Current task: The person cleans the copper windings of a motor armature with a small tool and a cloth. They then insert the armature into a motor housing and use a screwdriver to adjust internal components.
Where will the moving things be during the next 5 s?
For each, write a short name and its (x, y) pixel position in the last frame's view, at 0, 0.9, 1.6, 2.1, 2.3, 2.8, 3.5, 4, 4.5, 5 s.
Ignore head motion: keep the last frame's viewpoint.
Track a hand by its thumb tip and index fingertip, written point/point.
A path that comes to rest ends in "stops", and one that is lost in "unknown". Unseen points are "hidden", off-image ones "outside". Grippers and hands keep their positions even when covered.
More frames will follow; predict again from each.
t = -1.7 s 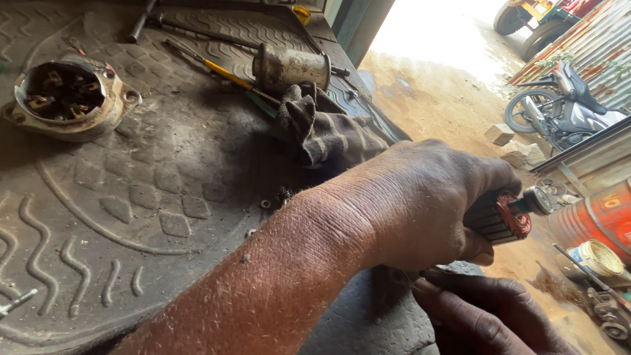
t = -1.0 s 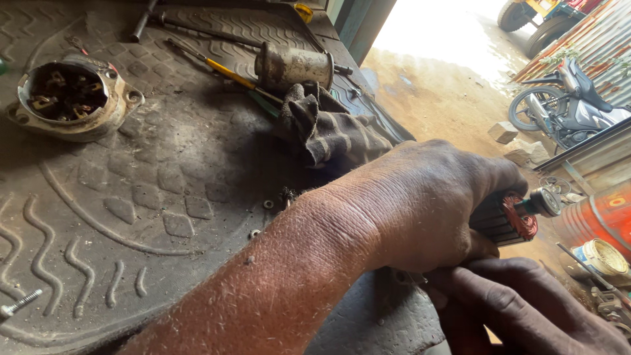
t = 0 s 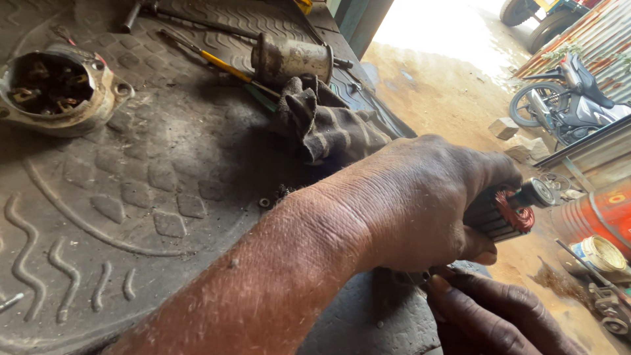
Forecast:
motor armature with copper windings: (503, 212) (473, 213) (480, 215) (486, 216) (465, 203) (458, 212) (494, 220) (435, 208) (437, 204) (443, 194)
silver motor end housing with cable: (409, 277) (409, 277) (409, 277) (409, 277) (409, 277) (409, 277) (422, 253) (422, 255) (426, 251) (446, 262)
thin metal pick tool: (419, 287) (604, 293) outside outside outside (625, 215) outside (575, 224) (587, 233) (598, 242)
left hand: (484, 263)/(520, 190) (478, 262)/(497, 192) (498, 259)/(498, 178) (507, 253)/(424, 104) (507, 257)/(420, 102) (468, 314)/(441, 126) (440, 300)/(411, 132) (438, 300)/(408, 129) (432, 293)/(406, 132) (485, 234)/(454, 179)
right hand: (470, 322)/(456, 291) (608, 292)/(617, 282) (578, 261)/(570, 243) (519, 274)/(538, 160) (477, 256)/(475, 169) (461, 251)/(448, 169) (507, 259)/(485, 146) (422, 242)/(459, 149) (472, 255)/(502, 140) (469, 221)/(508, 165)

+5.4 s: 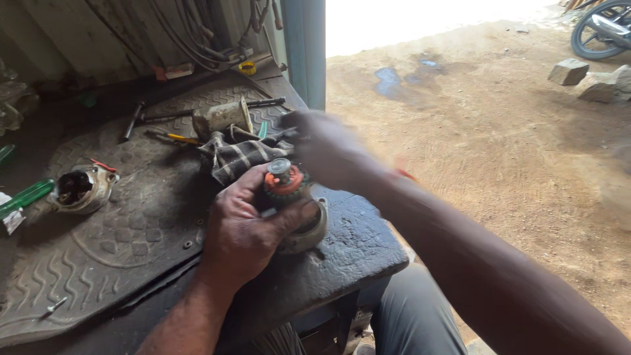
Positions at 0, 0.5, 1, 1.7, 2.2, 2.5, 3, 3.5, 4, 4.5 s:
motor armature with copper windings: (287, 189) (252, 179) (220, 164) (179, 158) (174, 148) (196, 155) (166, 151) (178, 162) (170, 157) (164, 158)
silver motor end housing with cable: (304, 231) (283, 212) (262, 174) (227, 162) (231, 150) (248, 157) (230, 156) (218, 151) (216, 153) (212, 161)
thin metal pick tool: (293, 192) (206, 193) stops
left hand: (312, 205)/(303, 179) (249, 176)/(255, 169) (189, 158)/(212, 148) (149, 154)/(186, 147) (148, 147)/(173, 138) (204, 174)/(173, 130) (169, 162)/(147, 125) (142, 151)/(172, 151) (143, 153)/(171, 150) (137, 153)/(167, 149)
right hand: (290, 140)/(283, 121) (305, 212)/(319, 169) (246, 213)/(291, 130) (205, 207)/(243, 116) (216, 190)/(239, 127) (235, 192)/(226, 136) (240, 169)/(225, 129) (207, 185)/(228, 112) (212, 180)/(237, 123) (209, 194)/(230, 121)

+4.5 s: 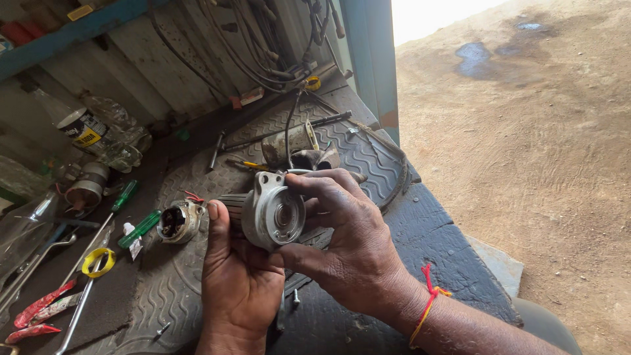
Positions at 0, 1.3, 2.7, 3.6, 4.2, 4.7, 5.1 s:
motor armature with copper windings: (233, 211) (232, 210) (376, 269) (373, 277) (374, 274) (398, 257) (382, 260)
silver motor end housing with cable: (275, 214) (294, 210) (370, 316) (374, 317) (379, 312) (336, 279) (328, 265)
left hand: (210, 209)/(235, 202) (224, 216)/(224, 198) (406, 351)/(321, 219) (402, 347)/(324, 230) (406, 344)/(325, 222) (372, 313)/(297, 216) (352, 307)/(300, 213)
right hand: (271, 261)/(289, 176) (295, 243)/(297, 207) (366, 311)/(362, 231) (362, 310)/(378, 267) (360, 301)/(377, 259) (386, 298)/(394, 236) (374, 291)/(378, 236)

